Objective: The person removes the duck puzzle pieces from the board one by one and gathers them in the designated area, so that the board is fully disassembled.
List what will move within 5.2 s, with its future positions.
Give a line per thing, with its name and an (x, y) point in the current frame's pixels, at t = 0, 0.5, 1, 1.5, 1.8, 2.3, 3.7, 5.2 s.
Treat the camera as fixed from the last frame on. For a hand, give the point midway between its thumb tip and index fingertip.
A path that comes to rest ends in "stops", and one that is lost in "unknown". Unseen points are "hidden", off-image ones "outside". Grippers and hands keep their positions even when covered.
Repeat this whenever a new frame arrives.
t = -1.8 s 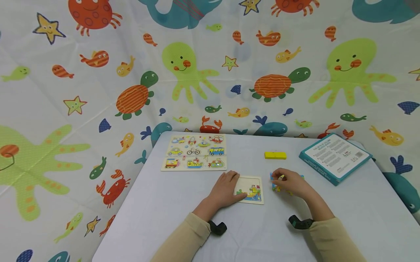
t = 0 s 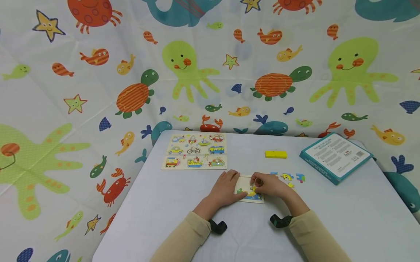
yellow and blue edge puzzle piece: (255, 188) (255, 188) (266, 182) (281, 181) (291, 183) (302, 185) (303, 189) (305, 190)
right hand: (251, 188) (251, 184) (261, 178) (278, 176) (287, 178) (297, 181) (299, 188) (239, 188)

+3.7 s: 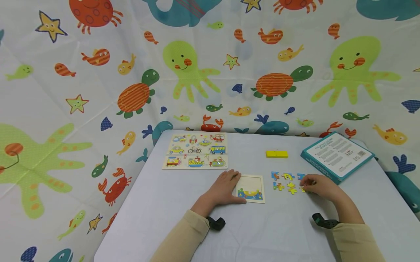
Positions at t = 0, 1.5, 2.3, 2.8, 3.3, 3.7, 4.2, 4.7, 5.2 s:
green and blue corner puzzle piece: (241, 194) (241, 194) (241, 192) (241, 192) (242, 192) (242, 192) (246, 191) (263, 189) (277, 195)
right hand: (300, 188) (240, 187) (238, 193) (238, 194) (239, 191) (240, 190) (244, 187) (262, 185) (274, 191)

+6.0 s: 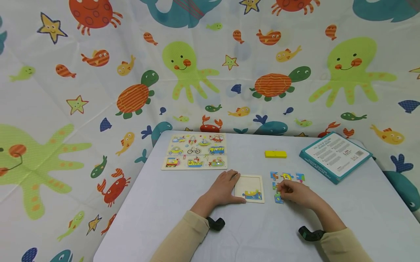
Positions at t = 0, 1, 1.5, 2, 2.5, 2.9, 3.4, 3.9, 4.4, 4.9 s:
yellow duck belly and water puzzle piece: (250, 195) (250, 195) (250, 195) (250, 195) (248, 194) (248, 194) (248, 194) (250, 194) (261, 189) (280, 189)
right hand: (276, 195) (262, 188) (247, 190) (244, 194) (245, 196) (246, 196) (245, 193) (246, 191) (260, 186) (279, 188)

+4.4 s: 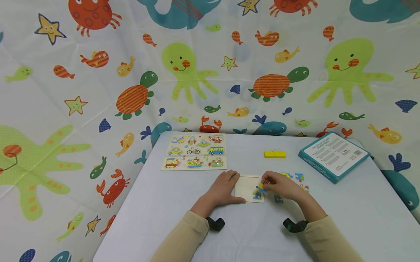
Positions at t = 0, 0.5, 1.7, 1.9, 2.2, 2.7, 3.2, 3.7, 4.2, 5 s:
yellow duck belly and water puzzle piece: (261, 188) (279, 188) (292, 198) stops
right hand: (260, 186) (278, 187) (289, 196) (289, 196) (289, 197) (284, 193) (264, 188) (253, 191) stops

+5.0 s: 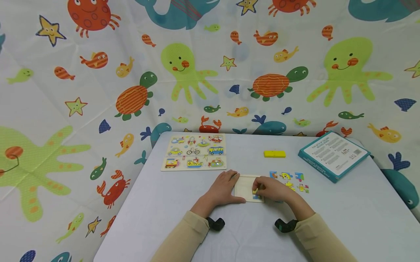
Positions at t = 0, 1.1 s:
multicolored corner puzzle piece: (257, 194) (293, 191)
right hand: (253, 193) (289, 186)

